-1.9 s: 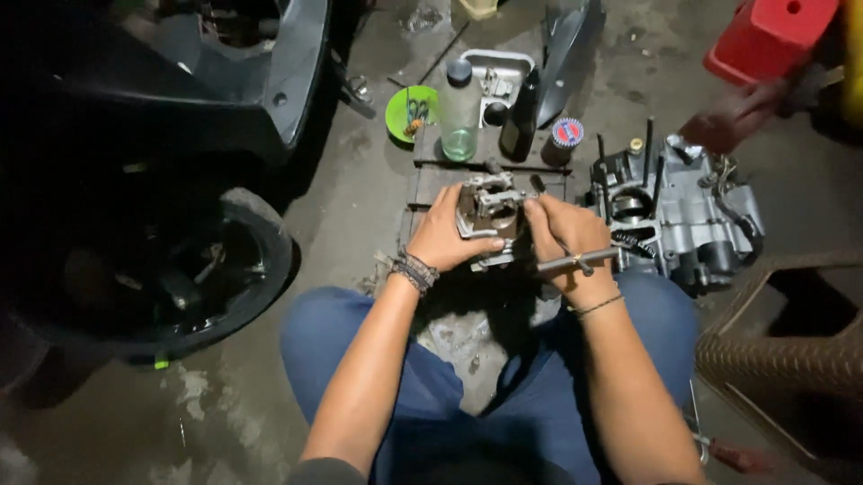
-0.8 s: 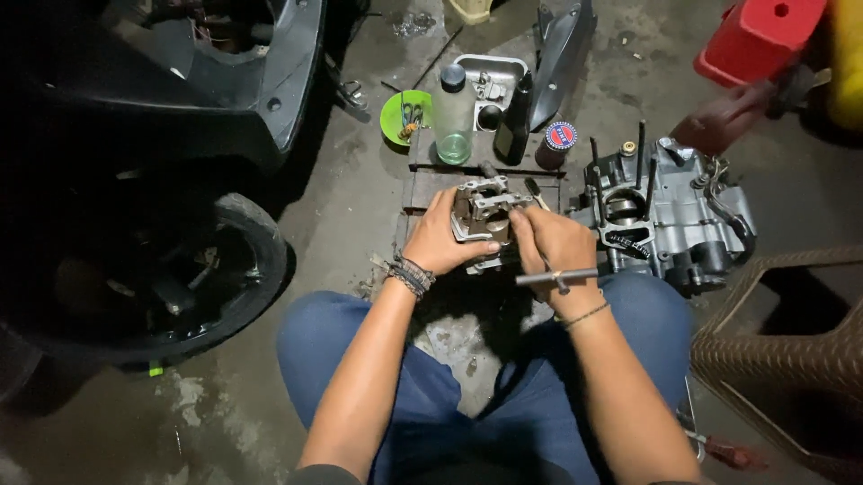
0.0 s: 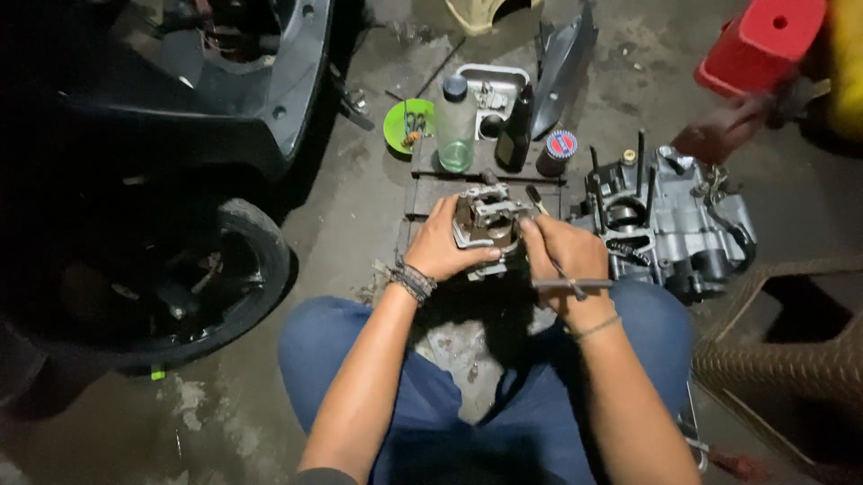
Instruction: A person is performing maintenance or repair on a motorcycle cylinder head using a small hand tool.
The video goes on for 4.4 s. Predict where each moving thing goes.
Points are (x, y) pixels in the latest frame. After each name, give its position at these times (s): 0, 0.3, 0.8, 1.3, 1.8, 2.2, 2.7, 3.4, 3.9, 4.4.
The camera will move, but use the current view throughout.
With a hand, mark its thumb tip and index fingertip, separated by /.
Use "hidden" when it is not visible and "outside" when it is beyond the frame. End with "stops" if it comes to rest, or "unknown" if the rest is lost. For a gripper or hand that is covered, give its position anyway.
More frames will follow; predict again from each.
metal T-handle wrench: (569, 280) (564, 281) (557, 277) (561, 289) (559, 276) (555, 280) (562, 284) (555, 286) (552, 286) (554, 270)
right hand: (523, 223)/(541, 252) (525, 217)/(541, 254) (516, 217)/(533, 248) (523, 223)/(533, 257) (521, 217)/(534, 247) (514, 223)/(532, 247) (521, 225)/(539, 257) (516, 234)/(528, 254) (520, 238)/(515, 234) (517, 232)/(518, 231)

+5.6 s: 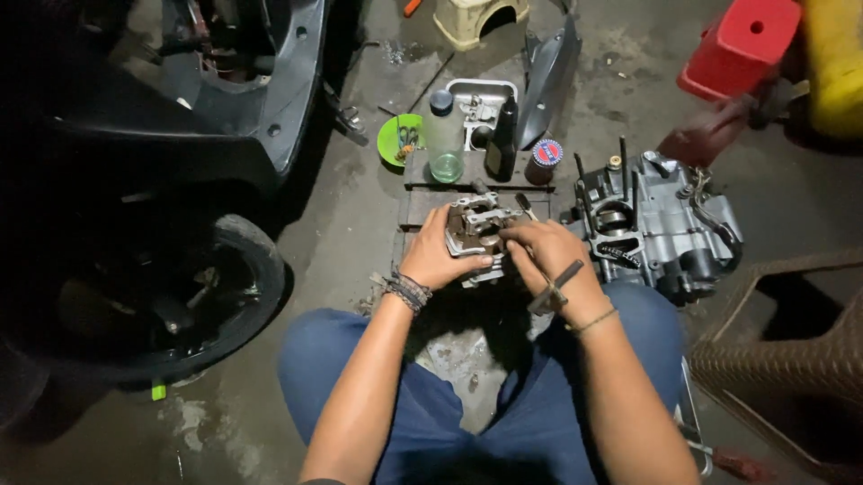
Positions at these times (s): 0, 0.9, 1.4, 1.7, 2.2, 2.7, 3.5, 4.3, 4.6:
metal T-handle wrench: (552, 284) (569, 280) (551, 277) (546, 283) (556, 288) (546, 286) (536, 287) (541, 286) (533, 286)
right hand: (510, 242)/(502, 235) (523, 242)/(513, 240) (509, 241)/(505, 237) (507, 244)/(503, 240) (515, 249)/(511, 252) (507, 246)/(505, 243) stops

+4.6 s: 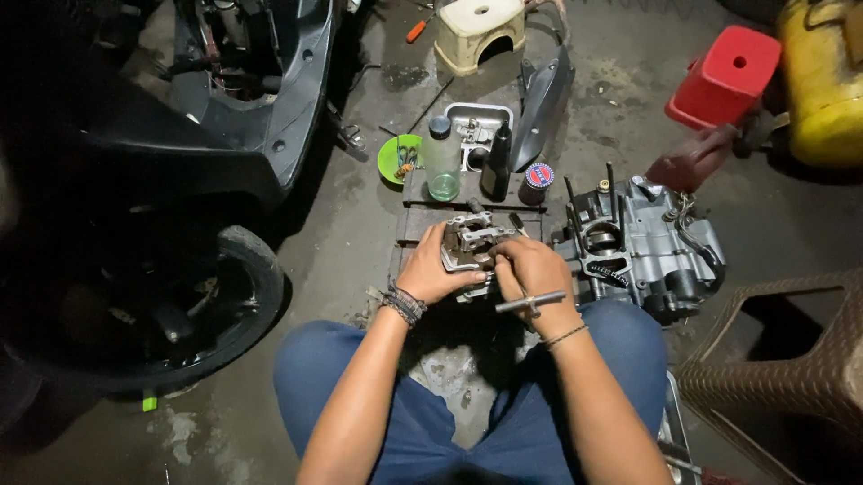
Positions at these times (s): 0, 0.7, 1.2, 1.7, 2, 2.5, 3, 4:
metal T-handle wrench: (527, 299) (532, 300) (535, 303) (578, 289) (557, 291) (541, 299) stops
right hand: (501, 258)/(496, 258) (502, 259)/(498, 257) (504, 263)/(501, 262) (538, 256)/(524, 256) (517, 255)/(509, 256) (510, 259)/(505, 262) (506, 254)/(495, 252) (499, 259)/(497, 261)

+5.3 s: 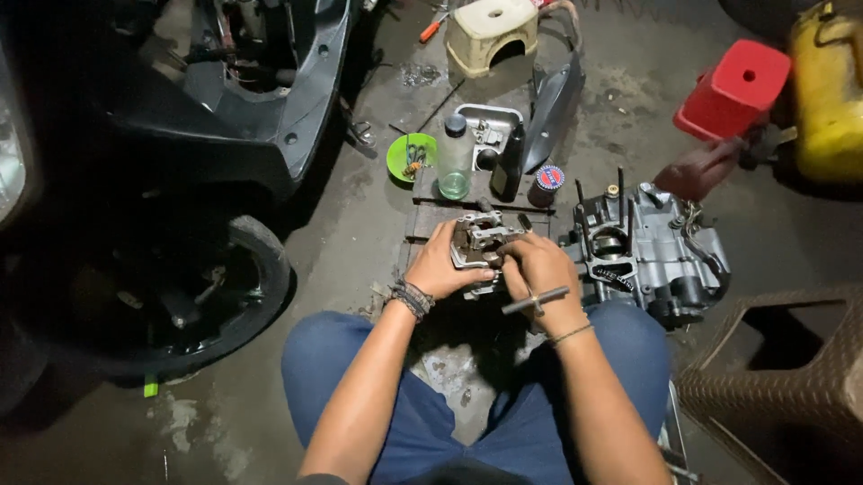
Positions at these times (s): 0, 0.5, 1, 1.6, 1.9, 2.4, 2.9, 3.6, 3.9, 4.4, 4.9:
metal T-handle wrench: (533, 298) (537, 302) (554, 297) (543, 291) (555, 291) (544, 294) (540, 290) (534, 288) (534, 293) (551, 294) (537, 288)
left hand: (494, 278)/(467, 222) (497, 279)/(469, 223) (494, 279)/(466, 222) (494, 278)/(467, 224) (495, 279)/(457, 204) (495, 280)/(469, 213) (495, 277)/(471, 210) (497, 275)/(459, 200) (499, 272)/(461, 213) stops

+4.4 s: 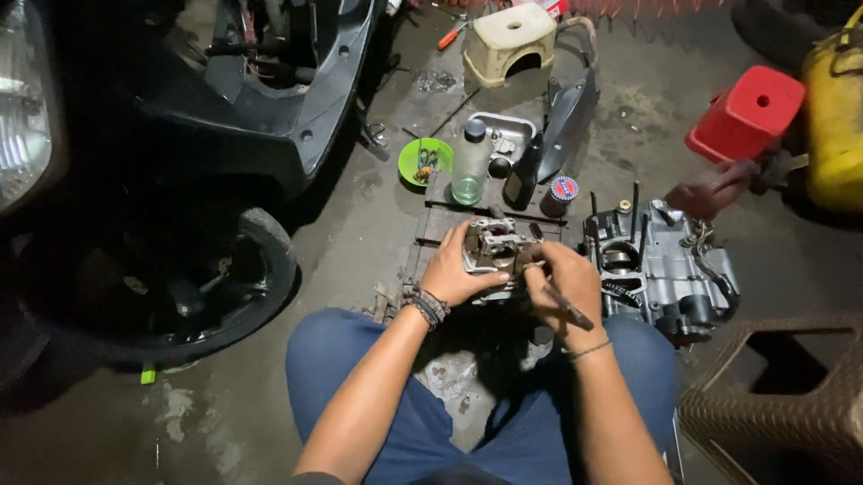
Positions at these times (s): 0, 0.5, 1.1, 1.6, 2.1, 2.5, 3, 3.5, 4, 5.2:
metal T-handle wrench: (564, 303) (550, 297) (600, 298) (577, 296) (562, 309) (566, 305) (552, 308) (570, 305) (565, 313) (594, 314)
right hand: (530, 269)/(526, 265) (529, 261)/(520, 262) (556, 271)/(541, 265) (546, 261)/(534, 253) (541, 269)/(529, 262) (538, 266)/(528, 260) (532, 263)/(523, 260) (530, 264)/(527, 263) (535, 268)/(521, 264) (557, 273)/(537, 272)

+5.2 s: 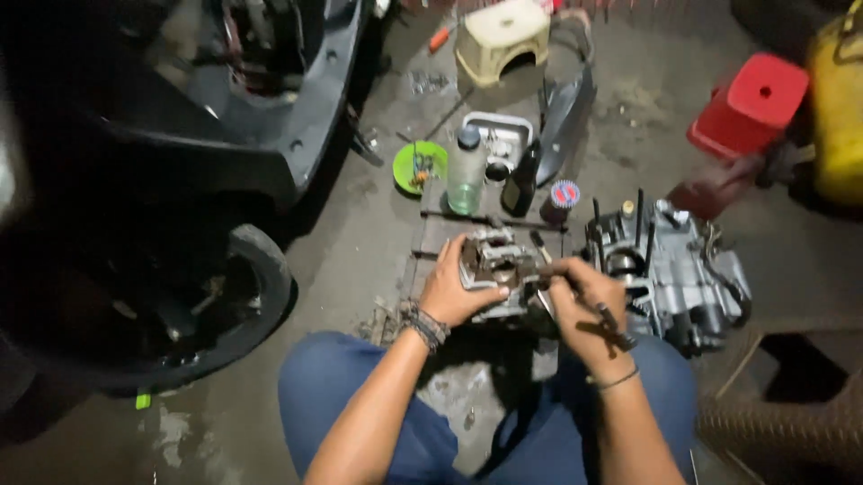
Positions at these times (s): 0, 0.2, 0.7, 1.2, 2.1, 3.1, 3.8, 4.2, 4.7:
metal T-handle wrench: (603, 321) (595, 319) (589, 321) (581, 319) (602, 317) (570, 308) (589, 317) (577, 320) (553, 323)
right hand: (562, 278)/(542, 278) (554, 278)/(535, 276) (553, 274)/(533, 275) (547, 279)/(533, 280) (561, 277)/(541, 273) (540, 273)/(524, 272) (553, 280)/(539, 277) (547, 280)/(536, 286) (523, 283)/(522, 282)

